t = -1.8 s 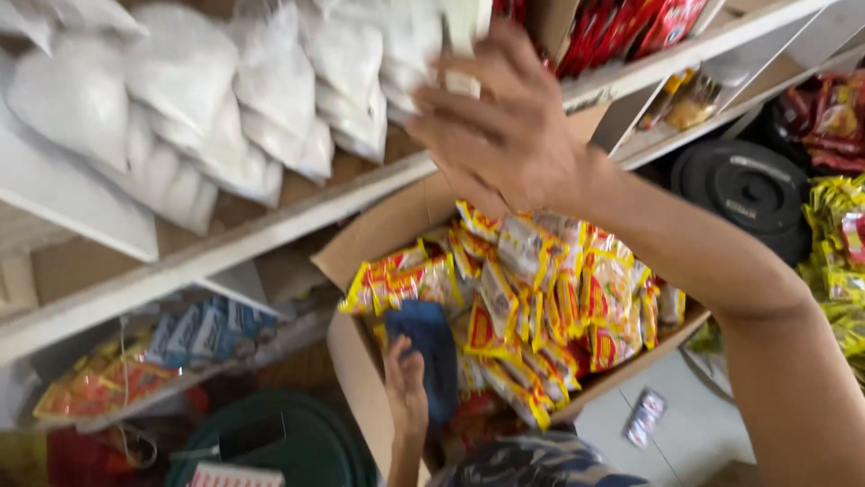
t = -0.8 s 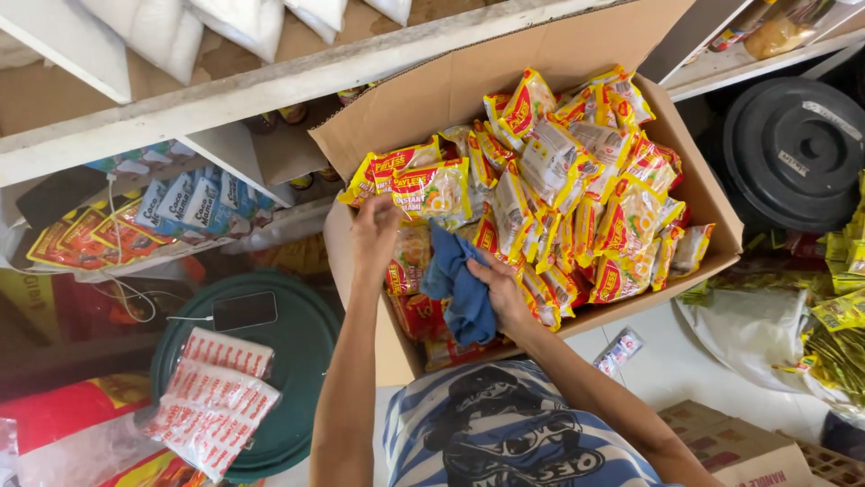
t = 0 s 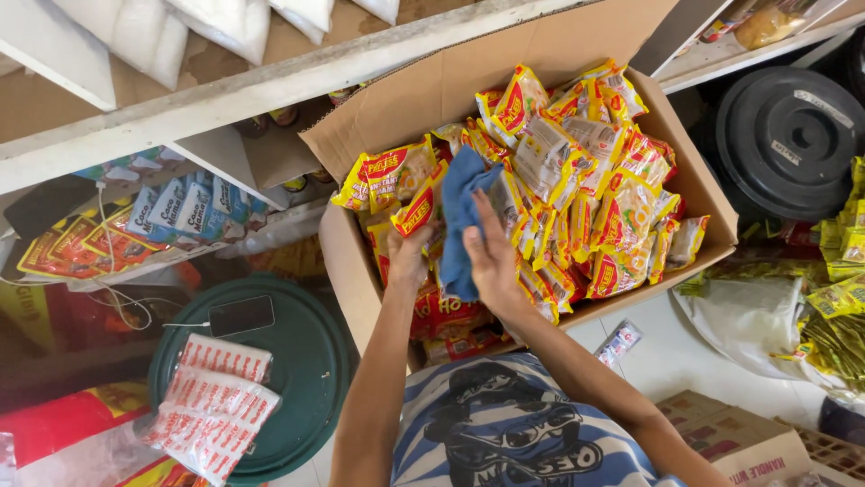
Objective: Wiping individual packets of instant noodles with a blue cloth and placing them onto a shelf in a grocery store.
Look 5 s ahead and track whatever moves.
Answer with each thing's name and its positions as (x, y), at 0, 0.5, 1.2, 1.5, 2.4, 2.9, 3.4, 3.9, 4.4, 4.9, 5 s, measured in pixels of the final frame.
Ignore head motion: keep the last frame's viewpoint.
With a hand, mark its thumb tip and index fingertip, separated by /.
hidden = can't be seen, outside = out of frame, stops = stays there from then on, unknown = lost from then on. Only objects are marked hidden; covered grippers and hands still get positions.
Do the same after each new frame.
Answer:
blue cloth: (462, 216) (438, 248) (459, 243) (414, 243) (396, 241) (457, 224) (410, 216) (464, 226) (391, 216) (421, 199) (419, 195)
yellow instant noodle packet: (422, 210) (411, 260) (412, 266) (389, 265) (381, 237) (371, 223) (392, 238) (400, 226) (395, 218) (404, 235) (403, 235)
left hand: (439, 222)/(418, 212) (428, 260)/(418, 231) (400, 262)/(408, 242) (383, 249)/(400, 232) (368, 238)/(383, 219) (362, 228)/(372, 201) (381, 237)/(395, 213) (372, 229)/(397, 203) (374, 228)/(400, 207) (383, 226)/(412, 204) (386, 227)/(412, 204)
right hand: (465, 223)/(467, 188) (417, 216)/(412, 192) (465, 201)/(453, 198) (418, 243)/(411, 218) (384, 285)/(369, 255) (474, 208)/(480, 177) (402, 254)/(384, 214) (474, 185)/(469, 159) (392, 281)/(376, 231) (418, 202)/(413, 164) (417, 203)/(414, 165)

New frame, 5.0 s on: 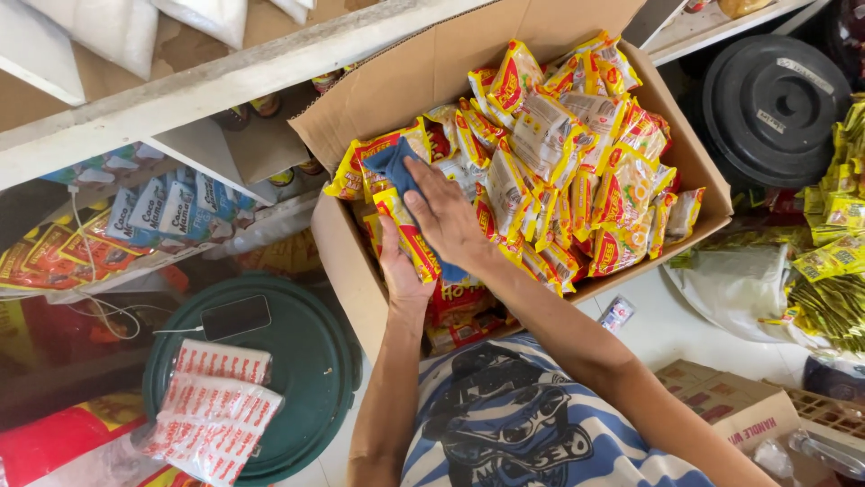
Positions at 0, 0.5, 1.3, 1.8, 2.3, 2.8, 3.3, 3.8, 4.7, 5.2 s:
blue cloth: (412, 189) (397, 224) (469, 221) (465, 210) (418, 208) (454, 215) (397, 230) (440, 186) (436, 213) (423, 215)
yellow instant noodle packet: (407, 234) (403, 211) (415, 209) (407, 228) (404, 240) (408, 228) (409, 216) (396, 220) (408, 242) (394, 220)
left hand: (378, 224)/(404, 198) (363, 222)/(389, 203) (396, 194)/(343, 184) (352, 219)/(386, 193) (375, 225)/(404, 202) (362, 223)/(386, 198) (382, 270)/(374, 240) (343, 209)/(377, 182) (374, 229)/(397, 203) (376, 221)/(405, 193)
right hand: (410, 197)/(406, 158) (387, 276)/(373, 235) (438, 215)/(452, 167) (463, 213)/(467, 176) (401, 228)/(393, 188) (456, 176)/(452, 153) (388, 273)/(373, 234) (452, 209)/(445, 172) (420, 194)/(414, 157) (413, 268)/(404, 219)

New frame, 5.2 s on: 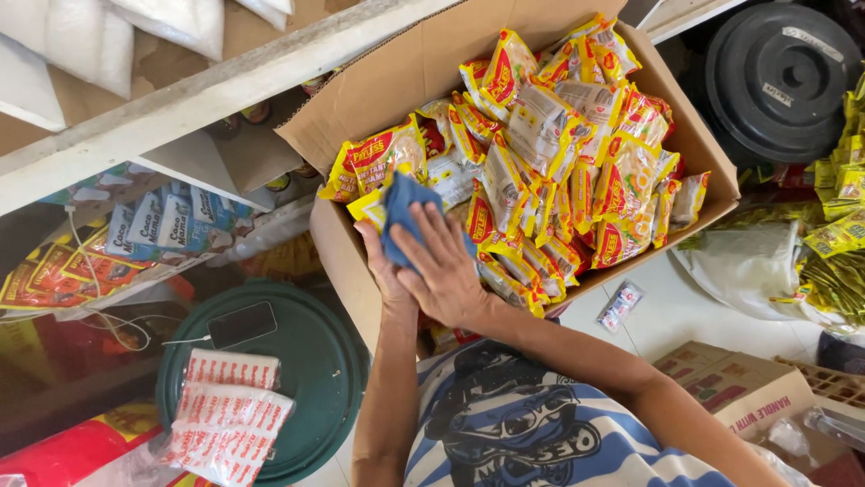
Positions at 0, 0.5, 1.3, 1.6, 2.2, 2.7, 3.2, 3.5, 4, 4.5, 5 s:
blue cloth: (412, 219) (404, 204) (428, 226) (457, 253) (431, 282) (405, 222) (434, 242) (424, 223) (396, 204) (417, 252) (460, 245)
yellow instant noodle packet: (385, 223) (392, 224) (392, 215) (402, 215) (397, 231) (400, 238) (398, 232) (396, 228) (401, 225) (398, 216) (388, 212)
left hand: (366, 226)/(395, 195) (361, 225)/(388, 193) (354, 227)/(383, 198) (349, 216)/(373, 185) (338, 224)/(382, 188) (355, 236)/(395, 204) (383, 232)/(391, 209) (366, 225)/(385, 200) (373, 223)/(398, 199) (355, 214)/(406, 180) (327, 201)/(379, 162)
right hand: (404, 274)/(392, 225) (391, 228)/(380, 181) (419, 286)/(421, 234) (464, 215)/(465, 180) (433, 287)/(418, 257) (393, 284)/(373, 236) (421, 203)/(434, 161) (417, 256)/(426, 206) (389, 252)/(377, 202) (429, 291)/(399, 293) (463, 268)/(457, 263)

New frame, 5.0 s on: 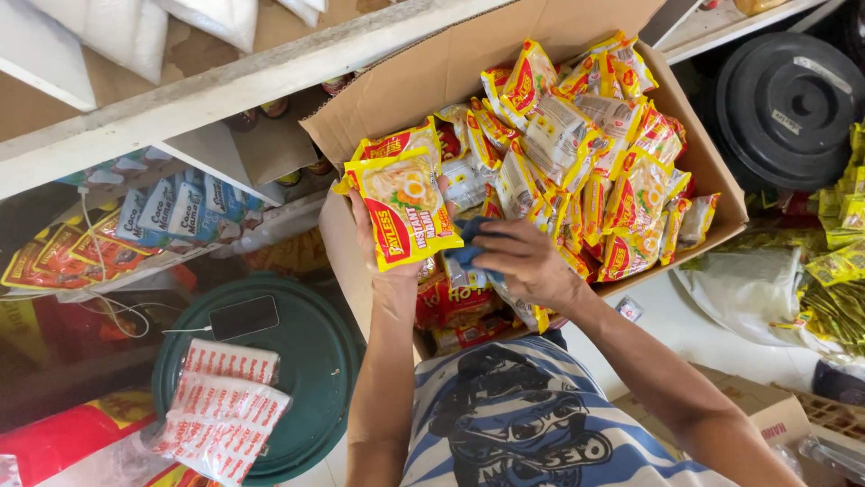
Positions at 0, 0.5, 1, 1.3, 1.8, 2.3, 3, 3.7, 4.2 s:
blue cloth: (474, 243) (430, 218) (433, 213) (417, 248) (414, 225) (420, 241) (445, 241) (446, 232) (453, 249)
yellow instant noodle packet: (403, 208) (406, 227) (420, 240) (418, 228) (414, 237) (416, 230) (406, 230) (403, 222) (404, 207)
left hand: (343, 195)/(396, 158) (354, 209)/(398, 182) (385, 228)/(420, 204) (388, 245)/(407, 217) (384, 247)/(394, 216) (379, 225)/(417, 209) (417, 238)/(403, 210) (416, 235)/(401, 207) (392, 216)/(387, 192)
right hand: (477, 267)/(471, 261) (450, 267)/(431, 221) (417, 225)/(421, 175) (401, 288)/(403, 237) (400, 240)/(391, 204) (418, 257)/(412, 215) (435, 195)/(439, 169) (438, 184)/(430, 155) (458, 219)/(463, 192)

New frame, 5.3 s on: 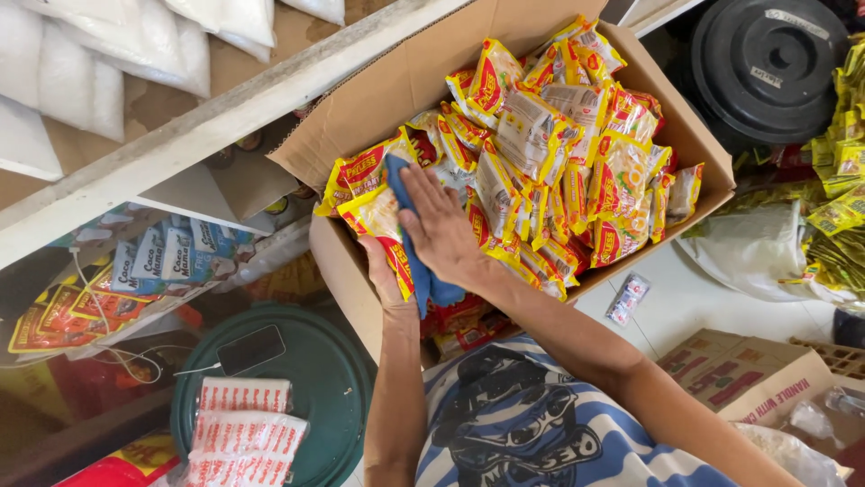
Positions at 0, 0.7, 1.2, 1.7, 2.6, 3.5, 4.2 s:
blue cloth: (416, 233) (402, 270) (472, 233) (386, 235) (423, 212) (417, 202) (412, 241)
yellow instant noodle packet: (383, 237) (383, 219) (390, 230) (391, 247) (407, 252) (411, 254) (378, 225)
left hand: (359, 242)/(376, 203) (350, 245)/(396, 212) (338, 231)/(375, 191) (366, 247)/(384, 209) (388, 255)/(395, 223) (386, 258)/(391, 228) (345, 247)/(393, 204)
right hand: (401, 209)/(401, 168) (403, 304)/(371, 293) (480, 195)/(478, 160) (386, 259)/(368, 211) (418, 225)/(406, 209) (416, 214)/(401, 183) (404, 276)/(390, 230)

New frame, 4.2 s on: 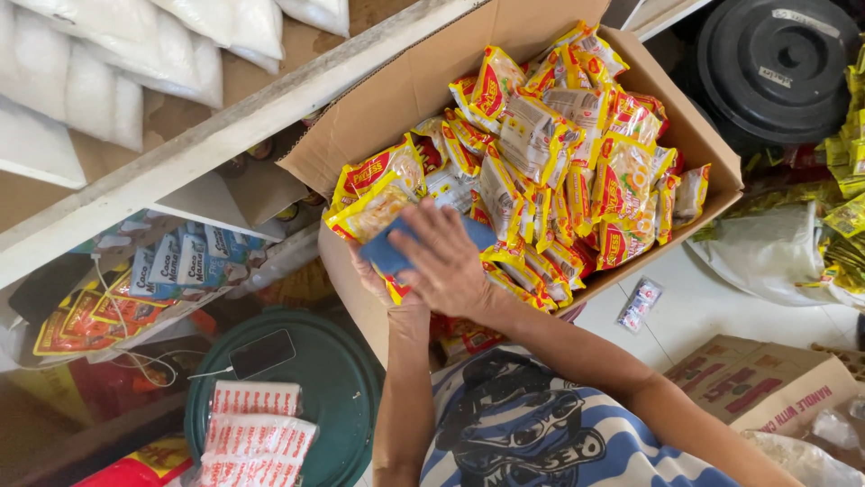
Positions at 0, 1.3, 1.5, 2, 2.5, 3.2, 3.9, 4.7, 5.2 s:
blue cloth: (412, 241) (420, 215) (411, 237) (451, 246) (395, 238) (437, 248) (393, 262) (408, 230) (441, 256)
yellow instant noodle packet: (380, 227) (393, 234) (395, 230) (409, 235) (399, 230) (407, 242) (380, 239) (380, 226) (394, 239)
left hand: (349, 249)/(394, 206) (366, 233)/(383, 200) (360, 229)/(388, 197) (383, 231)/(405, 205) (383, 252)/(402, 211) (387, 245)/(408, 220) (387, 266)/(382, 228) (370, 240)/(389, 211) (393, 239)/(387, 216)
right hand: (404, 275)/(390, 230) (436, 230)/(435, 158) (428, 282)/(402, 228) (420, 192)/(408, 161) (393, 267)/(379, 222) (395, 186)/(396, 159) (388, 300)/(380, 253) (405, 259)/(389, 217) (402, 192)/(381, 177)

